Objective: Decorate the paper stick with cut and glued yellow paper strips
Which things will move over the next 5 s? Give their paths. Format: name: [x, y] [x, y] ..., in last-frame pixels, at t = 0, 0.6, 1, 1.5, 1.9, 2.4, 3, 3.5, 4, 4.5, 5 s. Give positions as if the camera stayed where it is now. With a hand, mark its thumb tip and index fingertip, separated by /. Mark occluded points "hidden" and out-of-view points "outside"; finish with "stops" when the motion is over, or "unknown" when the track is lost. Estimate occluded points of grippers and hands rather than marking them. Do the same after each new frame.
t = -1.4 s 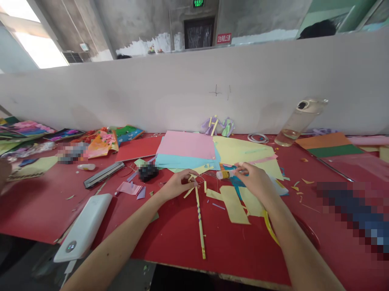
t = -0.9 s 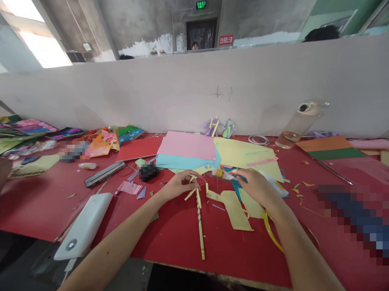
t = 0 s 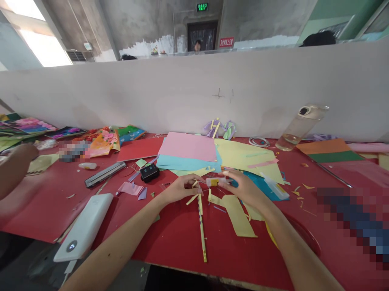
light green paper sheet: hidden hidden hidden [220, 140] [226, 138] [261, 114] [246, 188] [234, 248] [196, 249] [202, 245] [198, 236]
folded yellow paper strip decoration: [196, 189] [199, 196] [199, 195] [199, 194] [199, 195] [196, 187] [194, 180] [188, 168] [184, 165] [192, 174] [197, 184]
left hand: [203, 191]/[205, 183] [207, 199]/[211, 191] [208, 198]/[212, 191] [207, 198]/[211, 190] [206, 197]/[210, 190] [202, 187]/[204, 180] [196, 175]/[197, 177] [186, 166]/[187, 166] [181, 162]/[182, 162] [190, 169]/[191, 168] [195, 184]/[201, 185]
right hand: [222, 179]/[220, 174] [218, 146]/[218, 143] [215, 146]/[216, 143] [218, 137]/[218, 134] [234, 129]/[234, 125] [293, 99]/[306, 86] unknown

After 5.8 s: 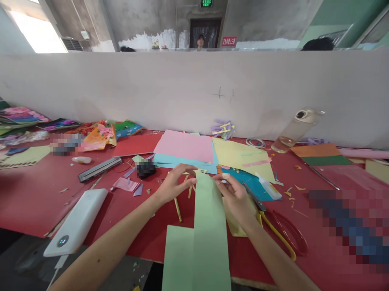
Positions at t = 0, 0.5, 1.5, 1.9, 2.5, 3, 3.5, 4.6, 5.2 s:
light green paper sheet: [204, 242] [204, 242] [185, 237] [186, 237] [188, 247] [187, 241] [202, 224] [201, 173] [208, 182]
scissors with yellow and red handles: [262, 209] [262, 209] [262, 209] [262, 209] [262, 209] [262, 209] [262, 209] [262, 209] [254, 195]
left hand: [195, 178]/[199, 171] [199, 187]/[204, 187] [195, 180]/[196, 180] [197, 183]/[198, 179] [193, 199]/[199, 196] [196, 181]/[199, 174] [194, 177]/[197, 176] [178, 159]/[179, 158] [184, 165]/[185, 165]
right hand: [217, 180]/[214, 181] [213, 180]/[214, 177] [212, 181]/[211, 182] [211, 183]/[209, 185] [205, 197]/[205, 198] [204, 189]/[200, 184] [214, 180]/[211, 177] unknown

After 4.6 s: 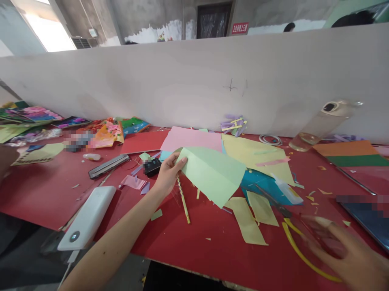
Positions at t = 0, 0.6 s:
light green paper sheet: [211, 174] [219, 184]
scissors with yellow and red handles: [287, 216] [272, 201]
left hand: [186, 158]/[187, 158] [193, 165]/[193, 165]

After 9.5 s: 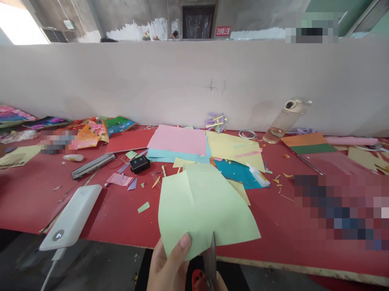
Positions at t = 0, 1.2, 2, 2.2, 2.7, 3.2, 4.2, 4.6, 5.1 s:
light green paper sheet: [204, 209] [175, 188] [178, 166] [178, 167] [199, 187] [192, 201] [179, 171] [183, 170] [190, 185]
scissors with yellow and red handles: hidden hidden [205, 216] [231, 206] [243, 194] [246, 197] [221, 212] [200, 229] [211, 229]
left hand: [188, 231]/[184, 221] [184, 202]/[181, 194] [176, 179]/[175, 173] [164, 185]/[163, 176] [179, 185]/[175, 175] [193, 169]/[203, 163] [181, 178]/[170, 159] [183, 175]/[174, 152] [191, 188]/[183, 162]

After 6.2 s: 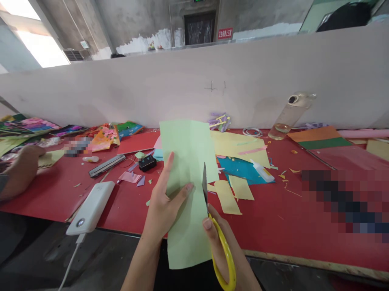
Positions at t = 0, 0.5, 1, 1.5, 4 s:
light green paper sheet: [188, 186] [186, 190] [187, 189] [187, 188] [182, 192]

